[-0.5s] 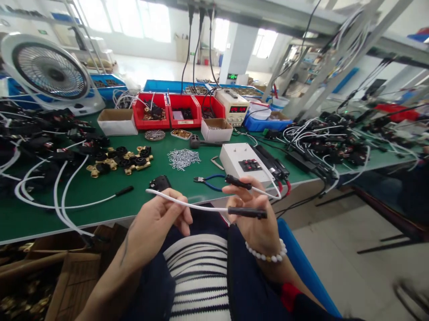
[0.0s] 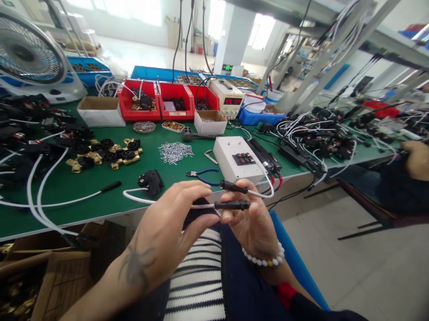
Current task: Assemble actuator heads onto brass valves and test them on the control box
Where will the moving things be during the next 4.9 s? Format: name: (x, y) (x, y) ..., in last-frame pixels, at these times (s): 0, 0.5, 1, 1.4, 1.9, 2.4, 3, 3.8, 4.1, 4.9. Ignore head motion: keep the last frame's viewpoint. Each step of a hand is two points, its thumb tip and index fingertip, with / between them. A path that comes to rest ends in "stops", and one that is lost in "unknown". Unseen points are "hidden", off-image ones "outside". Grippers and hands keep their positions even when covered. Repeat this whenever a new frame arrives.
black actuator head with white cable: (151, 183) (151, 182) (148, 182) (147, 183) (167, 177) (176, 181) (187, 212) (179, 217) (176, 219) (177, 223)
white test lead with black connector: (233, 187) (242, 195) (228, 201) (203, 206) stops
left hand: (212, 221)/(213, 206) (203, 205)/(208, 197) (206, 209)/(210, 206) (147, 179)/(138, 184) (168, 184)/(158, 166) (167, 192)/(168, 182) (160, 217)/(164, 205) (164, 224)/(168, 225) (167, 227)/(169, 204) (172, 221)/(177, 215)
right hand: (253, 200)/(237, 184) (256, 188)/(243, 187) (237, 197)/(227, 195) (225, 226)/(227, 231) (227, 139)/(227, 142) (220, 151)/(212, 142) (193, 235)/(197, 191) (182, 246)/(188, 195) (181, 249)/(188, 196) (179, 254)/(183, 199)

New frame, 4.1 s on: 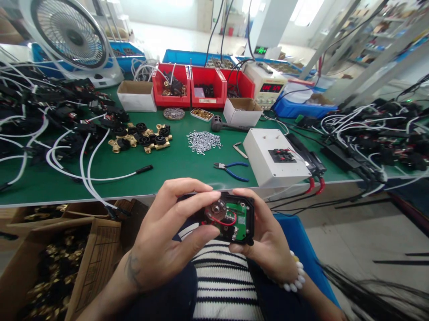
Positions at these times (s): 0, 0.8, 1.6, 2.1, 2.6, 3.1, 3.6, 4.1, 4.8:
black actuator head with white cable: (228, 218) (228, 222) (204, 175) (203, 174) stops
brass valve with black collar: (158, 143) (158, 143) (152, 137) (198, 174) (226, 202) (220, 201) (229, 205) (198, 182) (207, 191)
blue-handled cutting pliers: (230, 169) (230, 169) (230, 169) (230, 169) (230, 169) (230, 169) (230, 169) (230, 169) (286, 198)
left hand: (212, 222)/(219, 199) (216, 217)/(224, 212) (159, 142)/(154, 135) (201, 179)/(194, 160) (231, 216)/(228, 188) (220, 197)/(220, 192) (208, 182)/(220, 189) (206, 182)/(207, 175) (212, 194)/(215, 180)
right hand: (226, 249)/(233, 192) (226, 255)/(226, 194) (204, 180)/(211, 166) (216, 198)/(213, 173) (230, 218)/(220, 189) (220, 219)/(221, 191) (224, 222)/(233, 198) (229, 176)/(231, 172) (286, 186)/(266, 192)

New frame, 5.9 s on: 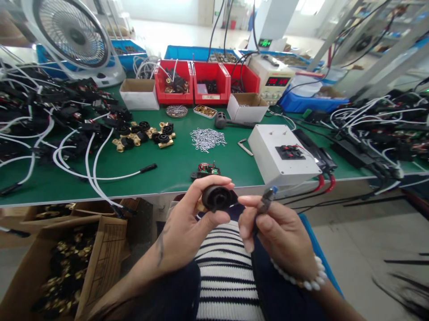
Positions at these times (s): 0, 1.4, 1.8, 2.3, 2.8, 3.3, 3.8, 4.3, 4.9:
brass valve with black collar: (216, 199) (210, 209) (210, 211) (206, 211) (206, 210) (206, 197) (205, 204) (207, 202) (214, 201)
blue-handled cutting pliers: (265, 205) (252, 216) (253, 215) (248, 212) (247, 210) (247, 207) (245, 210) (256, 202) (254, 206)
left hand: (228, 208)/(226, 180) (237, 213)/(224, 201) (236, 216)/(224, 201) (232, 212)/(220, 204) (234, 209)/(220, 203) (232, 208)/(219, 183) (232, 213)/(215, 188) (230, 213)/(213, 188) (202, 194)/(223, 185)
right hand: (258, 219)/(239, 199) (239, 206)/(242, 251) (240, 208)/(248, 259) (231, 204)/(241, 257) (233, 201)/(242, 253) (238, 194)/(232, 231) (232, 201)/(226, 239) (249, 188)/(234, 218) (251, 194)/(235, 225)

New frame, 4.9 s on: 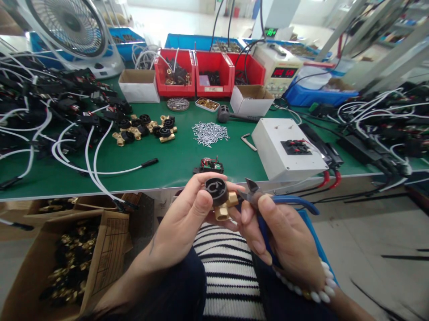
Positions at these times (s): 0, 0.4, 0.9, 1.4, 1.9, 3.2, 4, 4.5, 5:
black actuator head with white cable: (211, 166) (211, 166) (211, 166) (211, 166) (211, 166) (211, 160) (218, 167) (226, 160) (242, 169)
brass valve with black collar: (220, 197) (213, 197) (210, 206) (210, 198) (219, 198) (223, 197) (225, 200) (232, 186) (252, 206)
blue-handled cutting pliers: (264, 202) (254, 207) (251, 206) (240, 162) (238, 171) stops
left hand: (208, 190)/(229, 181) (239, 210)/(227, 180) (239, 207)/(225, 197) (236, 209)/(226, 186) (239, 208)/(237, 190) (199, 156)/(211, 139) (213, 176)/(217, 135) (237, 199)/(216, 144) (253, 217)/(236, 161)
right hand: (260, 190)/(241, 222) (239, 198)/(236, 236) (236, 191)/(240, 241) (237, 165)/(236, 163) (215, 216)/(213, 190) (228, 204)/(222, 187) (230, 205)/(224, 186) (242, 182)/(231, 175) (285, 156)/(241, 146)

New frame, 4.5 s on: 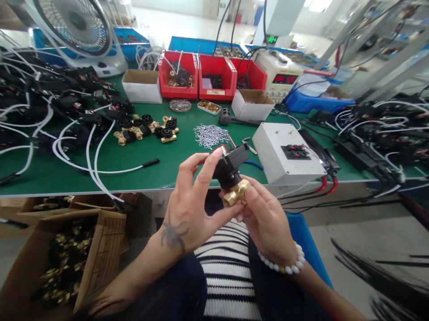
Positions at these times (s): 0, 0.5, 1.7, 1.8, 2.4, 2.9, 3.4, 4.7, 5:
black actuator head with white cable: (230, 163) (245, 173) (203, 167) (203, 166) (205, 171) (212, 179) (215, 182) (212, 168) (213, 168)
brass valve with black collar: (235, 189) (255, 209) (211, 178) (211, 178) (213, 185) (223, 200) (226, 205) (218, 181) (218, 182)
blue-handled cutting pliers: (252, 163) (252, 163) (252, 163) (252, 163) (252, 163) hidden hidden (245, 166) (288, 138)
small metal retaining pin: hidden hidden (216, 141) (218, 140) (222, 147) (227, 176) (220, 183) (215, 170) (216, 171)
left hand: (238, 202)/(220, 147) (254, 220)/(240, 165) (214, 183)/(199, 159) (214, 183)/(199, 158) (217, 190)/(201, 161) (225, 207)/(209, 163) (227, 210)/(211, 166) (219, 186)/(211, 158) (219, 187)/(211, 158)
right hand: (245, 185)/(233, 177) (288, 161)/(244, 150) (216, 145)/(212, 144) (219, 143)/(214, 142) (222, 146)/(224, 148) (230, 175)/(221, 169) (227, 179)/(219, 184) (248, 176)/(246, 166) (259, 158)/(257, 148)

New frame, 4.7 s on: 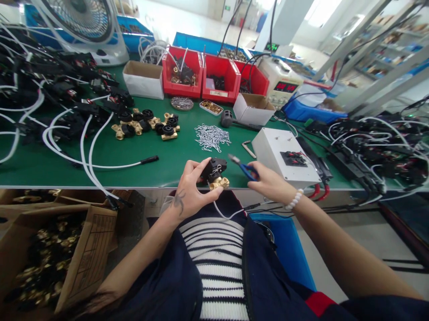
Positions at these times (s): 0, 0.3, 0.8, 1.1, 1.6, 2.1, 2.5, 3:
blue-handled cutting pliers: (245, 169) (293, 145) (241, 173) (249, 170) (253, 166) (345, 136) (336, 140) (240, 178)
right hand: (248, 178)/(246, 169) (262, 162)/(262, 152) (250, 174)/(246, 165) (255, 168)/(253, 159) (256, 169)/(254, 161) (281, 153)/(284, 148) (275, 155)/(275, 148) (256, 175)/(251, 171)

